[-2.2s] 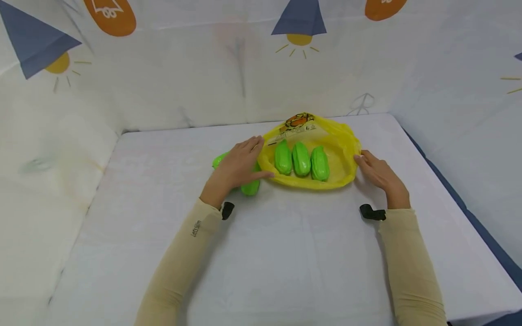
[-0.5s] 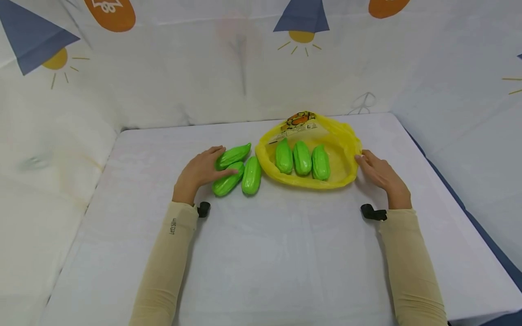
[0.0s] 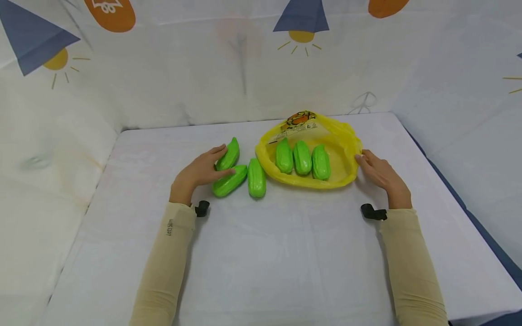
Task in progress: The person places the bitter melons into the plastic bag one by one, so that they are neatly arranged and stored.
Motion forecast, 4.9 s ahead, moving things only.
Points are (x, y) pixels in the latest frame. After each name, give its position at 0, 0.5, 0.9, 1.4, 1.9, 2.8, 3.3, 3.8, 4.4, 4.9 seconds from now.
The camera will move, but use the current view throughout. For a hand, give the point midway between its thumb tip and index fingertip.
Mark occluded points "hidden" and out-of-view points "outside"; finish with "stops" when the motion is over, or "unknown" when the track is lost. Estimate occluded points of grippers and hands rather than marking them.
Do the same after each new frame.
green bitter melon: (230, 155) (227, 156) (226, 156) (225, 157) (211, 150) (226, 147) (246, 149) (268, 143) (296, 138) (318, 146)
left hand: (230, 159) (225, 160) (224, 161) (226, 160) (213, 151) (229, 148) (249, 152) (274, 146) (305, 142) (328, 150)

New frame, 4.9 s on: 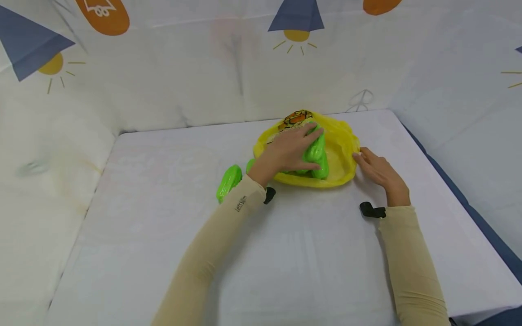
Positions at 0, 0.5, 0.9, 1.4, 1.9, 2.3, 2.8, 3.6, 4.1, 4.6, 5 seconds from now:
green bitter melon: (315, 145) (337, 150) (345, 161) (336, 162) (333, 164) (332, 164) (330, 162) stops
left hand: (325, 149) (347, 152) (353, 164) (343, 164) (338, 168) (336, 168) (334, 167) (330, 157) (325, 162) (318, 168) (308, 164)

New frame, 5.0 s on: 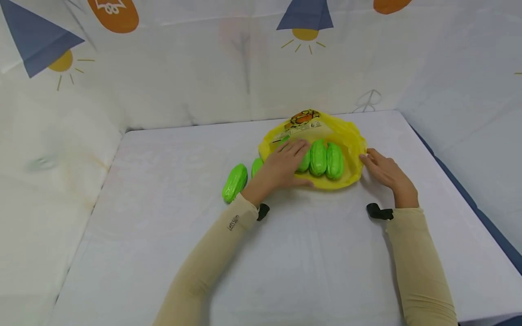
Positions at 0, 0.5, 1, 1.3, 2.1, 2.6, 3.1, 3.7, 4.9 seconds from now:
green bitter melon: (235, 184) (235, 184) (235, 184) (235, 184) (235, 184) (236, 183) (233, 182) (228, 173) (261, 157)
left hand: (315, 164) (299, 168) (278, 164) unknown

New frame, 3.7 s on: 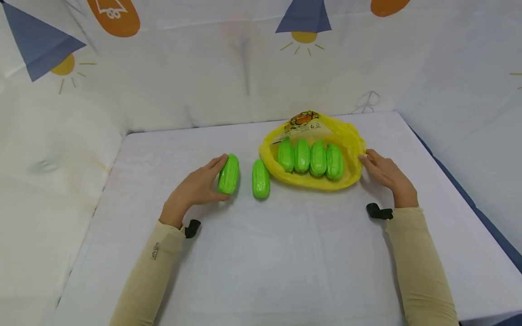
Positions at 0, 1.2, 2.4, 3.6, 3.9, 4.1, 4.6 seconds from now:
green bitter melon: (229, 175) (261, 158) (294, 146) (313, 153) stops
left hand: (229, 178) (263, 161) (298, 148) (317, 154) stops

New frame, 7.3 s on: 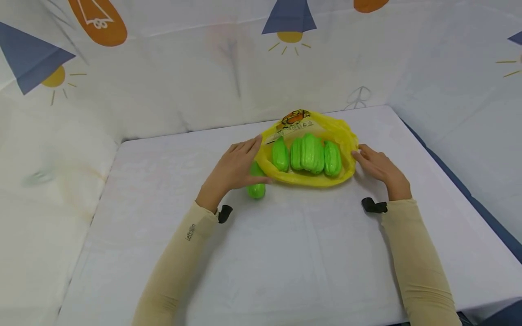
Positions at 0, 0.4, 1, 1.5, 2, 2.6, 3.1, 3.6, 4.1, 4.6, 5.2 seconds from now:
green bitter melon: (256, 180) (256, 180) (256, 180) (256, 180) (254, 180) (244, 162) (247, 149) (258, 141) (276, 136) (294, 133) (319, 141)
left hand: (267, 159) (249, 162) (250, 184) (253, 185) (253, 181) (242, 164) (246, 151) (257, 144) (276, 138) (296, 136) (325, 142)

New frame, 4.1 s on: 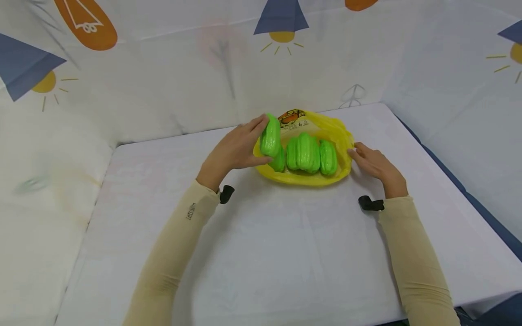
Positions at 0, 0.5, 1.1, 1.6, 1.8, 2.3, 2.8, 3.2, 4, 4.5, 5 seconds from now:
green bitter melon: (271, 136) (289, 133) (314, 140) (321, 156) stops
left hand: (271, 138) (290, 135) (320, 141) (328, 158) (329, 157) (328, 157) (322, 157) (316, 158) (279, 153) (264, 159) unknown

